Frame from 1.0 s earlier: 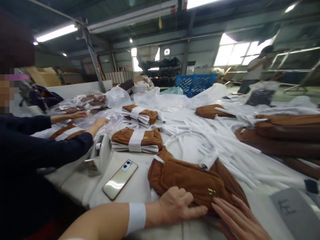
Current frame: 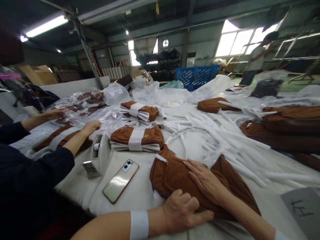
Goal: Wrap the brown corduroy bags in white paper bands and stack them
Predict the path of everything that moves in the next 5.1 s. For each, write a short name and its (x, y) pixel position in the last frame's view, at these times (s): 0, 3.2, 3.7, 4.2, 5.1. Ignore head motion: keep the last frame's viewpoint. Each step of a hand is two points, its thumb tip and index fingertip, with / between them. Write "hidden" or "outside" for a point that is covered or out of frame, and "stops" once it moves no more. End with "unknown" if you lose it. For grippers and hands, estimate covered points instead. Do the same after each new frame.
brown corduroy bag: (200, 185) (197, 187) (199, 189) (197, 188) (191, 186)
white paper band: hidden (194, 146) (196, 149) (199, 149) (200, 166)
right hand: (190, 172)/(183, 162) (198, 163)/(193, 164) (199, 163)/(196, 160) (199, 164)/(203, 152) (212, 181)/(196, 169)

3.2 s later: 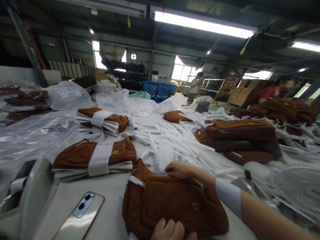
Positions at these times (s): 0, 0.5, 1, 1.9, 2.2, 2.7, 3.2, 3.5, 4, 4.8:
brown corduroy bag: (173, 202) (174, 204) (172, 205) (170, 207) (168, 205) (172, 205) (175, 208) (177, 209) (176, 207) (179, 215)
white paper band: (166, 157) (167, 159) (170, 159) (175, 179) (175, 189) (176, 193) (179, 195) (178, 196) (178, 199) (184, 212)
right hand: (172, 175)/(166, 177) (171, 174)/(169, 171) (172, 174)/(173, 161) (186, 193)/(172, 184) (192, 206)/(175, 194) (190, 213)/(176, 199) (192, 226)/(178, 210) (191, 221)/(178, 207) outside (191, 214)/(190, 224)

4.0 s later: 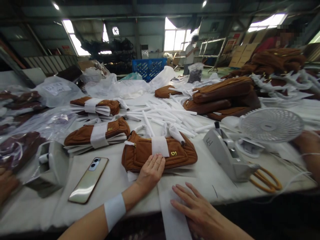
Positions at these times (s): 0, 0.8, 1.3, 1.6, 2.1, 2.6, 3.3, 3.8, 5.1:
white paper band: (160, 147) (163, 153) (164, 154) (162, 152) (163, 158) (162, 149) stops
left hand: (160, 167)/(165, 159) (158, 162)/(161, 163) (158, 154)/(162, 151) (157, 147)/(157, 151) (160, 140)/(163, 144) (157, 159)/(164, 152) (167, 167)/(165, 156) stops
right hand: (193, 213)/(172, 203) (167, 153)/(169, 159) (167, 154)/(169, 149) (161, 161)/(157, 154) (158, 160)/(155, 148) (158, 160)/(154, 151) (171, 150)/(167, 146) (167, 138)/(165, 140) (158, 133)/(157, 135)

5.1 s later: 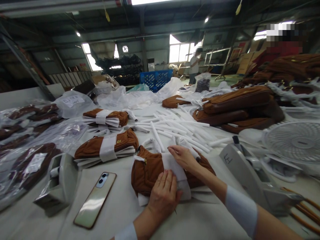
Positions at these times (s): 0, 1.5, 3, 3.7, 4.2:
brown corduroy bag: (171, 173) (167, 179) (169, 174) (165, 174) (164, 175)
left hand: (179, 189)/(176, 175) (179, 194)/(178, 182) (178, 195)/(177, 181) (174, 192)/(174, 180) (173, 189)/(176, 172)
right hand: (169, 149)/(167, 151) (272, 174)/(278, 165) (282, 235)/(285, 235) (168, 171)/(175, 177) (171, 174)/(173, 177)

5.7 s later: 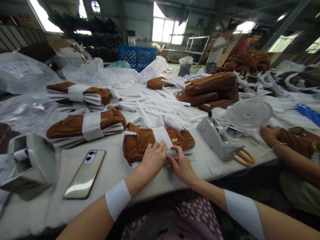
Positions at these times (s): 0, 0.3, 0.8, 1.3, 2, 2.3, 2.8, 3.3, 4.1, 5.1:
brown corduroy bag: (158, 144) (159, 143) (164, 138) (164, 141) (164, 142) (165, 142) (166, 142) (164, 142) stops
piece of clear tape: (169, 152) (167, 152) hidden hidden hidden hidden hidden hidden (166, 141) (164, 146)
left hand: (164, 154)/(166, 146) (168, 156)/(167, 145) (169, 151)/(168, 141) (172, 154)/(170, 143) (171, 156)/(170, 145) (170, 155)/(170, 145) (170, 157)/(169, 144) (168, 158)/(169, 143) (172, 161)/(171, 150) unknown
right hand: (168, 155)/(170, 149) (172, 155)/(173, 152) (174, 150)/(171, 146) (176, 153)/(173, 148) (178, 155)/(174, 149) (177, 155)/(174, 150) (190, 136)/(192, 128) (190, 138)/(188, 134) stops

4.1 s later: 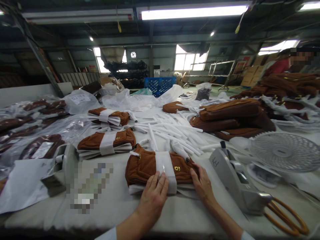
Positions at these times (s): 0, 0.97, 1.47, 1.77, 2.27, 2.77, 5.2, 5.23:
brown corduroy bag: (163, 168) (163, 169) (163, 168) (163, 169) (162, 167) (162, 167) (107, 131) (107, 130)
white paper band: (166, 169) (165, 171) (165, 171) (165, 171) (165, 171) (165, 171) (105, 132) (106, 132)

